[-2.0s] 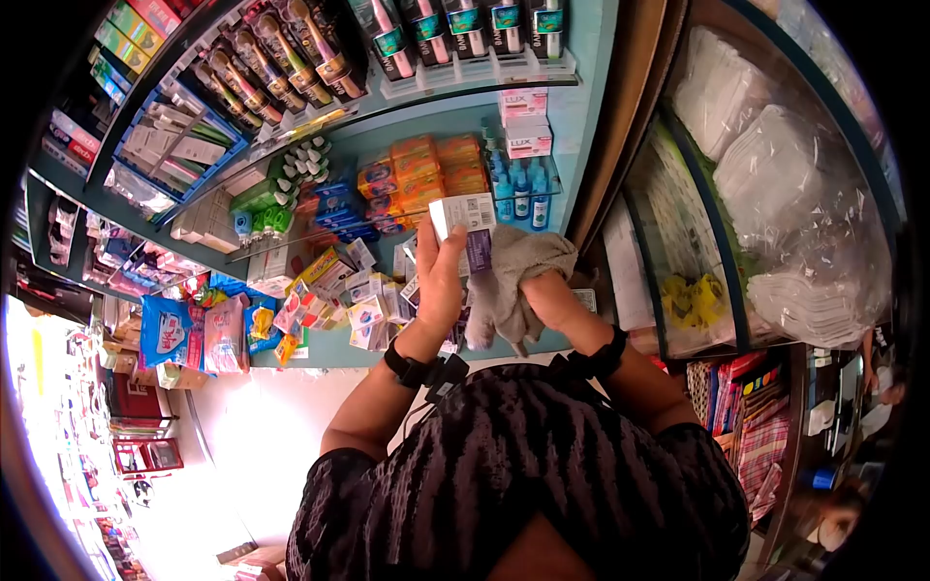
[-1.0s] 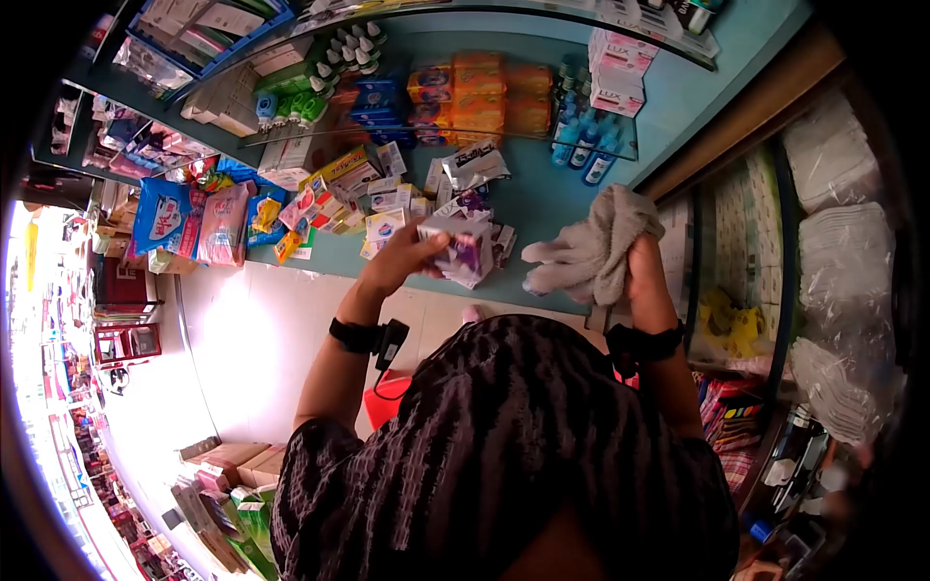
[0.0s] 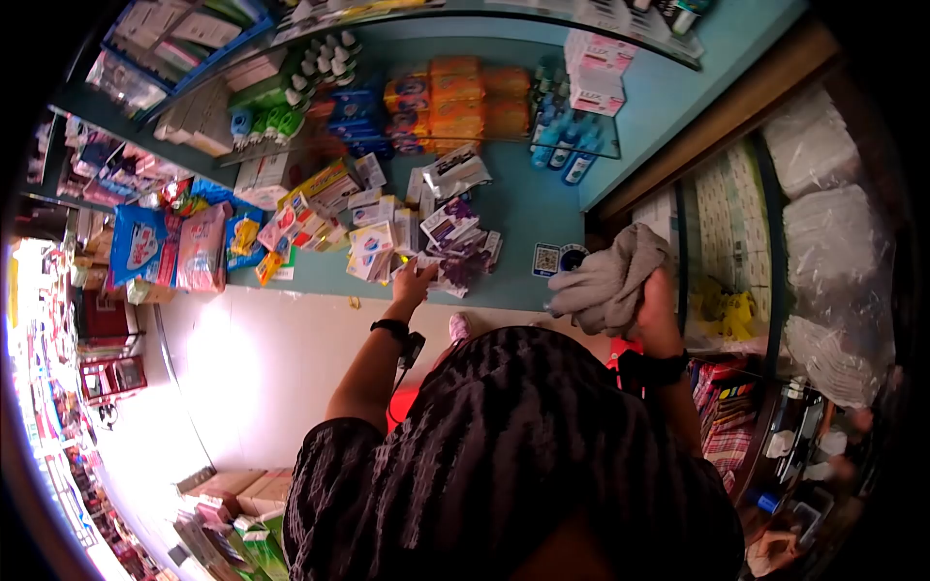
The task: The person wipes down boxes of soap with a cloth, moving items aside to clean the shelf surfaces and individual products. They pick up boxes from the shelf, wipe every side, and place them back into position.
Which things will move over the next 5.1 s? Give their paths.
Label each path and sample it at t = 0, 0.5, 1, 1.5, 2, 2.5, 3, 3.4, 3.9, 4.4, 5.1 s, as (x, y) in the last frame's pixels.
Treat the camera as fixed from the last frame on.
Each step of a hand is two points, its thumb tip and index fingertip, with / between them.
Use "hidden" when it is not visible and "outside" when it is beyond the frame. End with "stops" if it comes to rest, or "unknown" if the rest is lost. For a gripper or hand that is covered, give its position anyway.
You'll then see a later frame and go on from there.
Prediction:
grey cloth glove: (613, 282) (625, 278) (655, 287) (671, 302) (665, 294) (656, 213) (660, 227) (677, 212) (670, 230) (665, 234) (671, 228)
white and purple soap box: (424, 272) (459, 271) (459, 271) (459, 271) (459, 271) (459, 271) (459, 271) hidden hidden hidden hidden
pink and white Lux soap box: (597, 89) (597, 89) (597, 89) (598, 88) (599, 115) (626, 199) (617, 209) (650, 212) (635, 224) (619, 225) (629, 250)
left hand: (438, 266)/(421, 259) (416, 257)/(408, 248) (553, 159)/(544, 142) (593, 101)/(567, 60) (603, 122)/(584, 106) (641, 235)/(657, 204) (624, 231)/(615, 192) (680, 243)/(662, 179) (637, 201)/(637, 187) (626, 194)/(621, 178) (667, 290)/(645, 202)
right hand: (648, 244)/(631, 236) (657, 248)/(641, 241) (683, 263)/(668, 257) (709, 282)/(690, 271) (703, 279)/(687, 261) (625, 225)/(640, 194) (659, 203)/(647, 185) (630, 214)/(645, 177) (678, 208)/(652, 192) (665, 213)/(641, 192) (656, 220)/(649, 199)

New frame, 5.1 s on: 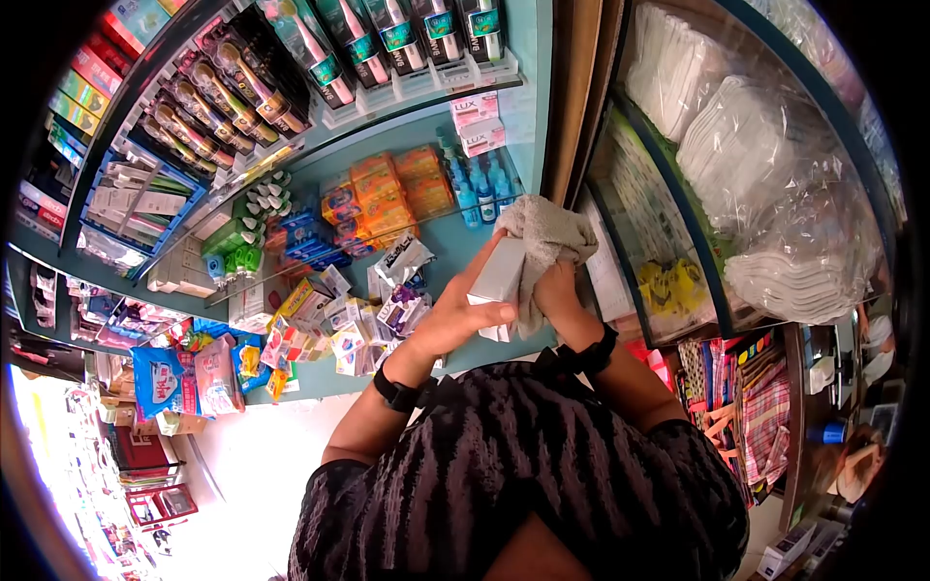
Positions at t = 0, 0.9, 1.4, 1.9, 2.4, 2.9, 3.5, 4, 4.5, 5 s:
grey cloth glove: (545, 244) (556, 239) (551, 252) (554, 273) (575, 303) (605, 313) (588, 292) (611, 313) (608, 325) (585, 250)
pink and white Lux soap box: (498, 285) (501, 255) (499, 263) (501, 298) (482, 302) (482, 273) stops
left hand: (516, 311)/(499, 237) (474, 253)/(488, 235) (488, 270)/(485, 238) (487, 305)/(488, 271) (486, 310)/(469, 295) (483, 280)/(474, 267) (489, 257)/(482, 243) (470, 94)/(457, 81) (467, 87)/(451, 76) (520, 231)/(510, 194)
right hand: (525, 245)/(514, 229) (543, 239)/(530, 221) (526, 269)/(514, 243) (551, 247)/(541, 241) (596, 259)/(581, 257) (629, 274)/(615, 272) (615, 253)/(596, 251) (651, 276)/(634, 263) (650, 288)/(633, 275) (605, 241)/(586, 225)

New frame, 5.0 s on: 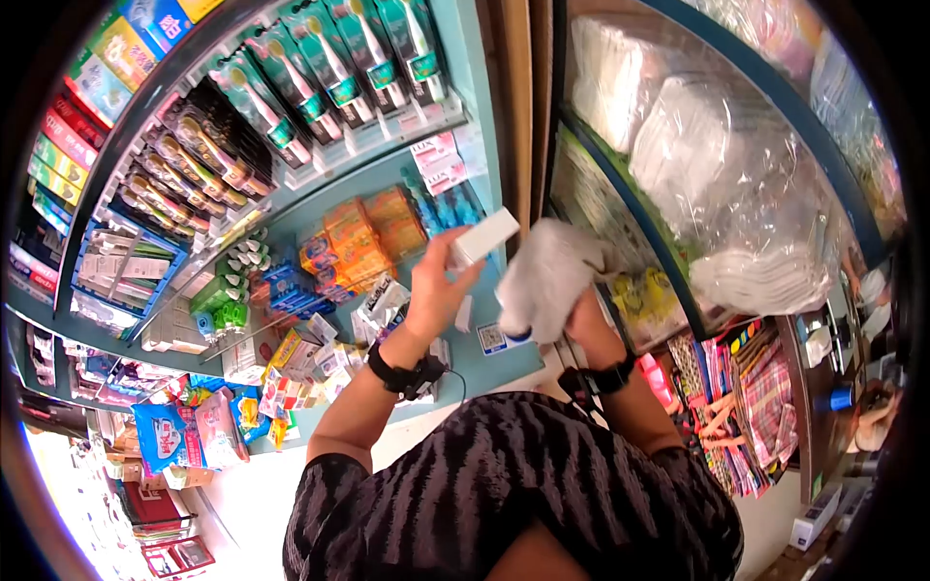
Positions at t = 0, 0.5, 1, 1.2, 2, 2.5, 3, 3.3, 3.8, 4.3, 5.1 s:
grey cloth glove: (549, 276) (537, 274) (550, 269) (550, 277) (547, 260) (529, 260) (535, 259) (516, 254) (514, 273) (528, 278) (522, 314)
pink and white Lux soap box: (484, 237) (496, 299) (509, 300) (511, 305) (502, 270) (481, 272) (485, 286) (469, 284) (452, 274) (468, 292) (449, 293)
left hand: (480, 269)/(466, 234) (500, 314)/(486, 278) (484, 292)/(488, 271) (473, 288)/(490, 275) (495, 293)/(493, 273) (481, 275)/(483, 253) (471, 285)/(487, 266) (441, 264)/(481, 260) (444, 265)/(471, 254) (457, 278)/(483, 271) (452, 290)/(440, 275)
right hand: (567, 264)/(548, 250) (529, 254)/(522, 242) (526, 268)/(517, 255) (540, 269)/(519, 261) (538, 252)/(521, 241) (495, 285)/(493, 262) (527, 241)/(515, 229) (503, 276)/(482, 257) (484, 315)/(474, 277) (510, 276)/(504, 258) (531, 271)/(519, 269)

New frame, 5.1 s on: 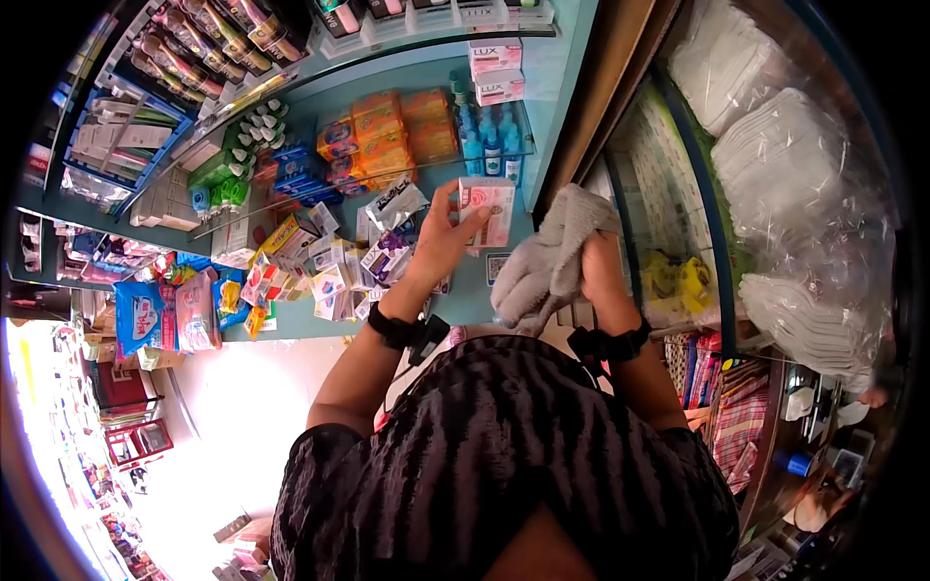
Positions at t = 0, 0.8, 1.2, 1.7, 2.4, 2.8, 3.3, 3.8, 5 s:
grey cloth glove: (554, 259) (591, 281) (586, 267) (600, 278) (595, 268) (578, 205) (573, 246) (608, 217) (587, 221)
pink and white Lux soap box: (487, 212) (472, 259) (462, 250) (472, 256) (472, 256) hidden hidden hidden hidden
pink and white Lux soap box: (500, 87) (500, 87) (500, 87) (501, 85) (505, 118) (532, 184) (534, 229) (554, 233) (541, 212)
left hand: (485, 210)/(474, 189) (471, 268)/(472, 250) (473, 252)/(468, 236) (487, 100)/(472, 71) (503, 134)/(488, 114) (532, 231)/(536, 187) (531, 254)/(524, 215) (558, 239)/(548, 206) (532, 216)/(529, 180)
right hand: (578, 216)/(565, 209) (618, 261)/(614, 251) (614, 247)/(606, 240) (641, 259)/(632, 249) (626, 256)/(615, 236) (545, 220)/(547, 192) (592, 202)/(582, 187) (607, 205)/(585, 192) (599, 174)/(577, 168)

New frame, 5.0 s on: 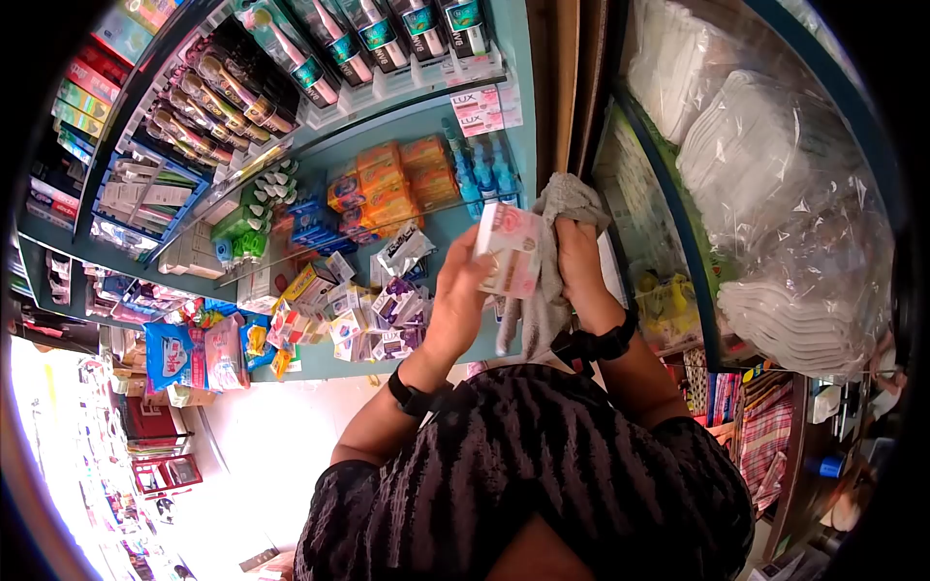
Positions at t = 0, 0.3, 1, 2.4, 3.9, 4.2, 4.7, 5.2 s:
grey cloth glove: (554, 254) (537, 228) (541, 237) (533, 265) (551, 289) (547, 288) (562, 309) (577, 309)
pink and white Lux soap box: (509, 251) (498, 260) (492, 281) (505, 321) (510, 286) (484, 286) (474, 323) (484, 318)
left hand: (489, 257)/(490, 224) (484, 243)/(483, 222) (459, 246)/(490, 246) (527, 322)/(493, 233) (506, 309)/(503, 285) (483, 303)/(476, 287) (477, 332)/(462, 319) (482, 329)/(463, 312)
right hand: (560, 207)/(539, 205) (533, 231)/(507, 225) (535, 241)/(516, 232) (523, 260)/(512, 238) (559, 238)/(548, 232) (577, 233)/(562, 231) (591, 254)/(577, 252) (601, 263)/(590, 257)

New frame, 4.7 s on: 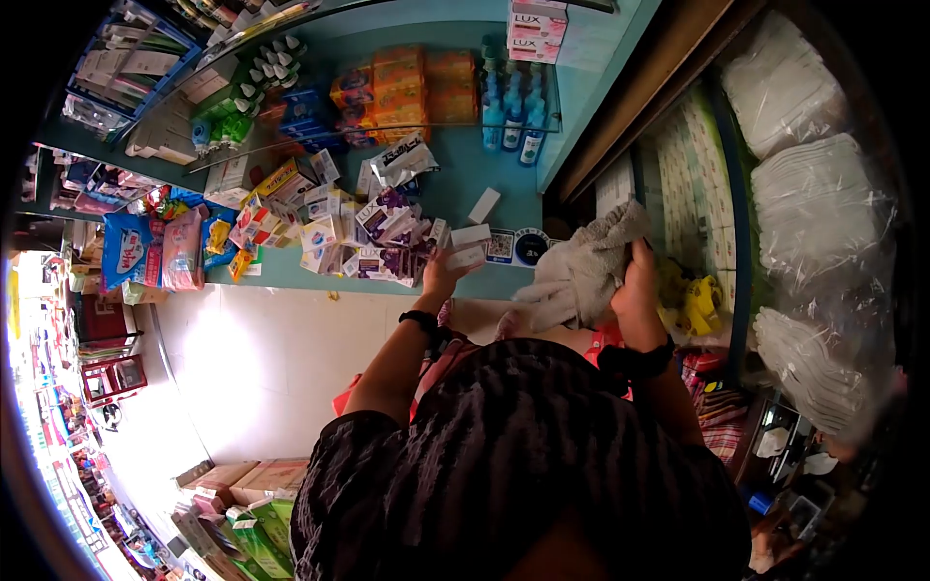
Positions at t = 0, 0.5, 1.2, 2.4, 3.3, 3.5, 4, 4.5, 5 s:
grey cloth glove: (584, 272) (596, 276) (608, 245) (623, 322) (610, 297) (615, 271) (601, 190) (604, 218) (629, 199)
pink and white Lux soap box: hidden hidden hidden hidden hidden (534, 43) (559, 151) (558, 189) (585, 184)
left hand: (466, 268)/(453, 250) (470, 266)/(453, 243) (490, 160)/(484, 141) outside (518, 7)/outside (522, 57)/(511, 26) (550, 201)/(580, 160) (550, 207)/(539, 167) (589, 223)/(576, 153)
right hand: (632, 224)/(616, 217) (637, 236)/(623, 226) (667, 235)/(643, 210) (655, 327)/(645, 296) (656, 305)/(654, 274) (670, 282)/(651, 245) (568, 194)/(568, 165) (628, 191)/(617, 173) (594, 194)/(598, 165)

